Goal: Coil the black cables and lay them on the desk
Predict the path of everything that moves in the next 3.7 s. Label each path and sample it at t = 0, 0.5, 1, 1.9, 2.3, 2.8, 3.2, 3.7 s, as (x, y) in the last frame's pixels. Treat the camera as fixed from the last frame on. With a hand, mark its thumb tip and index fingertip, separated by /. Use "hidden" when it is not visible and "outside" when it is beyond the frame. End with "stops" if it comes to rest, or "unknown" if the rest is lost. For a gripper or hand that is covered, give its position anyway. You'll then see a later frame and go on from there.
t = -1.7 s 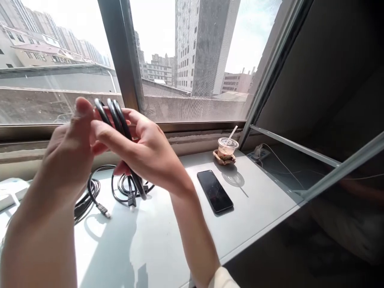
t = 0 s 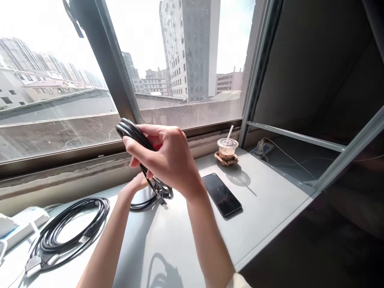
black cable: (143, 156) (110, 187) (97, 159) (104, 159) (117, 164) (106, 187) (105, 193) (113, 185)
right hand: (125, 139)/(119, 147) (93, 144)/(96, 171) (164, 108)/(162, 118) (183, 114)/(185, 104) (177, 118)/(177, 113) (149, 127)/(144, 127) (142, 167)/(152, 152) (154, 173)/(154, 160)

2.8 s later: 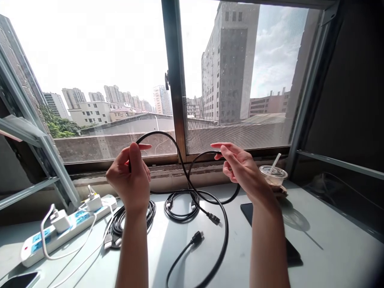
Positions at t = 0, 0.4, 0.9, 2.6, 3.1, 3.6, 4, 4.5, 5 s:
black cable: (192, 186) (188, 190) (194, 185) (197, 172) (198, 195) (207, 191) (208, 186) (205, 191) (199, 180)
left hand: (137, 145)/(151, 150) (114, 151)/(139, 153) (125, 154)/(146, 158) (119, 150)/(120, 164) (98, 154)/(129, 149) (163, 161)/(170, 165) (164, 172)/(154, 202) (194, 197)/(179, 200) (167, 156)/(169, 167)
right hand: (222, 147)/(213, 147) (207, 177)/(208, 166) (213, 184)/(209, 173) (272, 145)/(262, 158) (301, 143)/(265, 151) (244, 155)/(239, 151) (243, 154)/(239, 147) (231, 147)/(225, 138) (219, 153)/(216, 149)

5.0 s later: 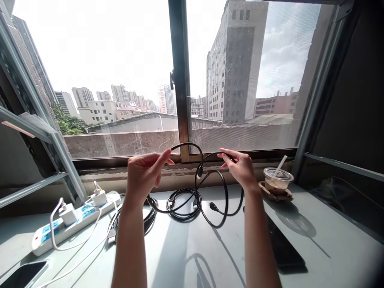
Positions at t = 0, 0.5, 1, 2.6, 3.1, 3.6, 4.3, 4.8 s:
black cable: (201, 180) (200, 171) (176, 178) hidden (199, 171) (204, 168) (194, 160) (213, 158)
left hand: (170, 155)/(172, 166) (132, 144)/(134, 146) (132, 151)/(130, 144) unknown
right hand: (222, 154)/(219, 149) (240, 148)/(235, 144) (199, 170)/(188, 173) unknown

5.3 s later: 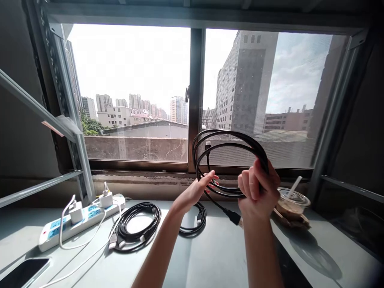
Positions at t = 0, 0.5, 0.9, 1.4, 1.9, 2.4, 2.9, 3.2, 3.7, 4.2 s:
black cable: (228, 164) (216, 169) (211, 177) (212, 181) (215, 183) (215, 183) (220, 191) (218, 187) (221, 188) (222, 191)
left hand: (213, 172)/(220, 182) (200, 159)/(198, 171) (204, 166)/(196, 173) (199, 157)/(197, 173) (204, 160)/(204, 166) (208, 163)/(200, 171) (213, 166)/(204, 180) (206, 161)/(200, 177) (205, 162)/(201, 178) (208, 164)/(213, 175)
right hand: (252, 163)/(252, 161) (229, 164)/(238, 147) (219, 166)/(223, 148) (226, 163)/(222, 155) (227, 160)/(223, 156) (226, 161)/(224, 158) (233, 160)/(225, 161) (221, 170)/(223, 160) (224, 169)/(225, 163) (230, 165)/(231, 160)

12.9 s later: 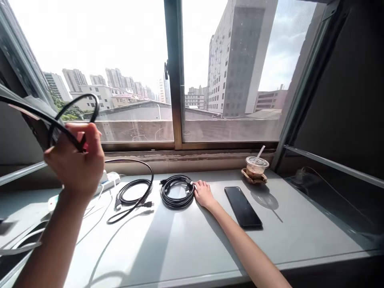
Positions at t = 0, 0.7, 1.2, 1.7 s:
black cable: (75, 140) (144, 240) (120, 225) (103, 192)
left hand: (100, 132)/(98, 132) (155, 272)/(156, 251) (127, 228)/(128, 249) (112, 158)/(131, 166)
right hand: (195, 189)/(193, 185) (196, 191)/(194, 187) (191, 188)/(192, 185) (113, 167)/(103, 185)

